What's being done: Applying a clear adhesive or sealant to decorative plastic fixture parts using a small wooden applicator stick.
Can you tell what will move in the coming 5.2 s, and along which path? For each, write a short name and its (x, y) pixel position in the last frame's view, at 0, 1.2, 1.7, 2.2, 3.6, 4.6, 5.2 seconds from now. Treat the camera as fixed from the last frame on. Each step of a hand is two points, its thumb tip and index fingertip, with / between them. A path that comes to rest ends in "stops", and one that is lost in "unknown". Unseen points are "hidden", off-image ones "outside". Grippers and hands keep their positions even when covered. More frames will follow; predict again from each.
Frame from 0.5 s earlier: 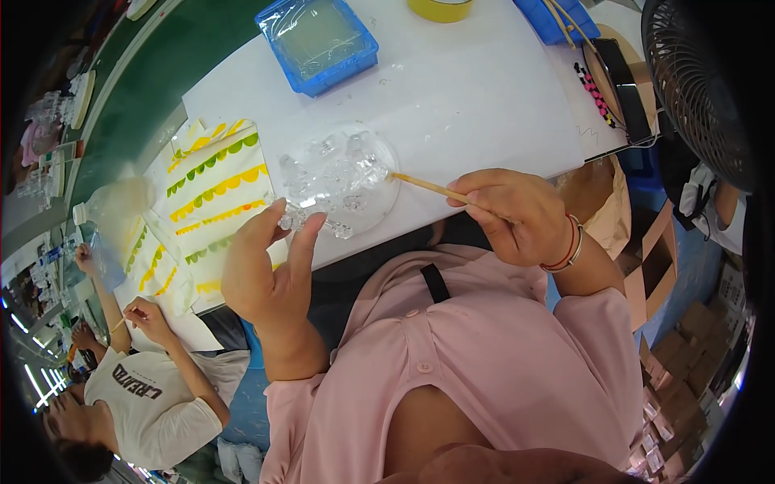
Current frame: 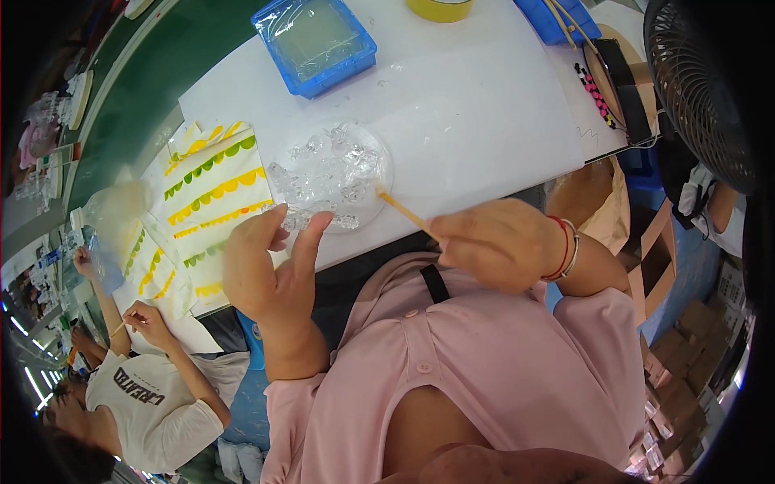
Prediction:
small wooden applicator brush: (430, 229) (434, 245) (496, 100) (379, 31) (443, 184) (412, 227) (392, 246)
left hand: (326, 217)/(279, 210) (348, 233)/(326, 223) (339, 213)/(316, 204) (319, 215)/(281, 204) (332, 224)/(315, 227) (302, 214)/(283, 195) (316, 206)/(308, 193)
right hand: (454, 246)/(452, 247) (451, 256)/(456, 257) (544, 112)/(535, 99) (381, 26)/(383, 22) (462, 193)/(463, 192) (430, 233)/(430, 228) (410, 263)/(413, 261)

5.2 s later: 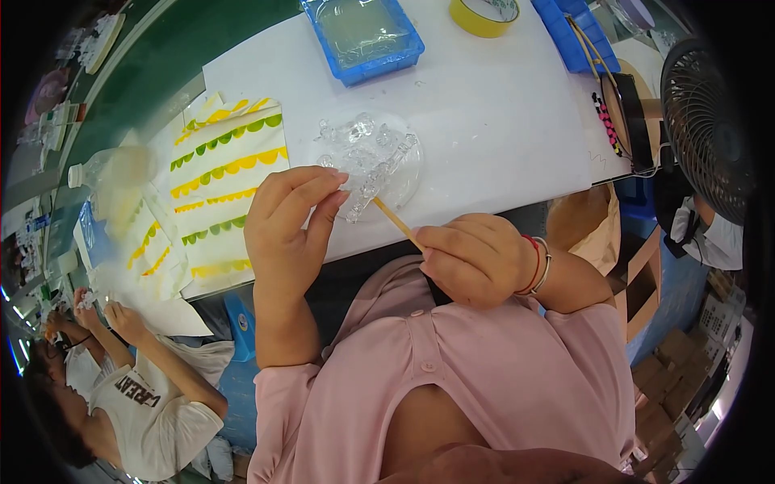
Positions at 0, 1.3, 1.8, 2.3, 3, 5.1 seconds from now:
small wooden applicator brush: (417, 241) (482, 162) (470, 167) (468, 216) (468, 226) (464, 230)
clear plastic ornament with round base: (369, 166) (366, 163) (367, 160) (370, 171) (392, 165) (416, 176)
left hand: (340, 193)/(338, 178) (327, 202)/(329, 187) (326, 203)/(326, 190) (346, 208)/(344, 196) (382, 198)/(376, 180) (419, 134)/(448, 114)
right hand: (432, 259)/(437, 257) (503, 190)/(504, 184) (488, 183)/(488, 177) (496, 224)/(495, 226) (488, 244)/(486, 237) (489, 249)/(485, 243)

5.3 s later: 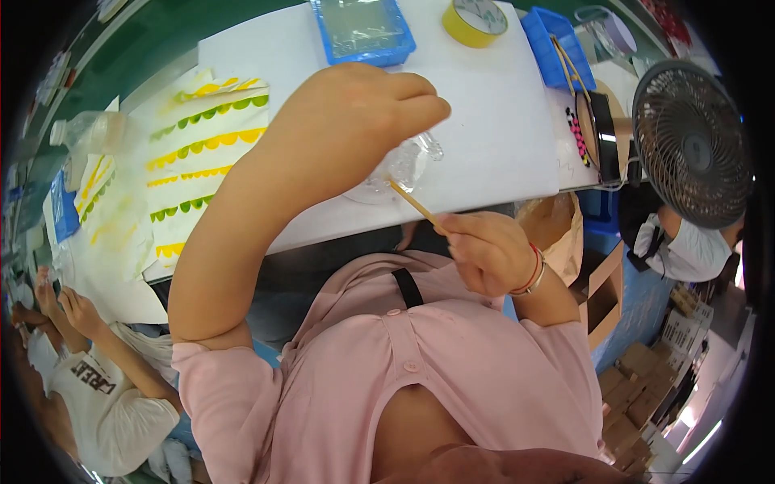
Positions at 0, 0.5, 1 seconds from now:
small wooden applicator brush: (431, 218) (539, 232) (482, 126)
clear plastic ornament with round base: (390, 163) (377, 164) (213, 9)
left hand: (402, 117)/(425, 103) (359, 125)/(361, 122) outside
right hand: (461, 240)/(453, 238) (599, 244)/(592, 231) (540, 137)/(527, 133)

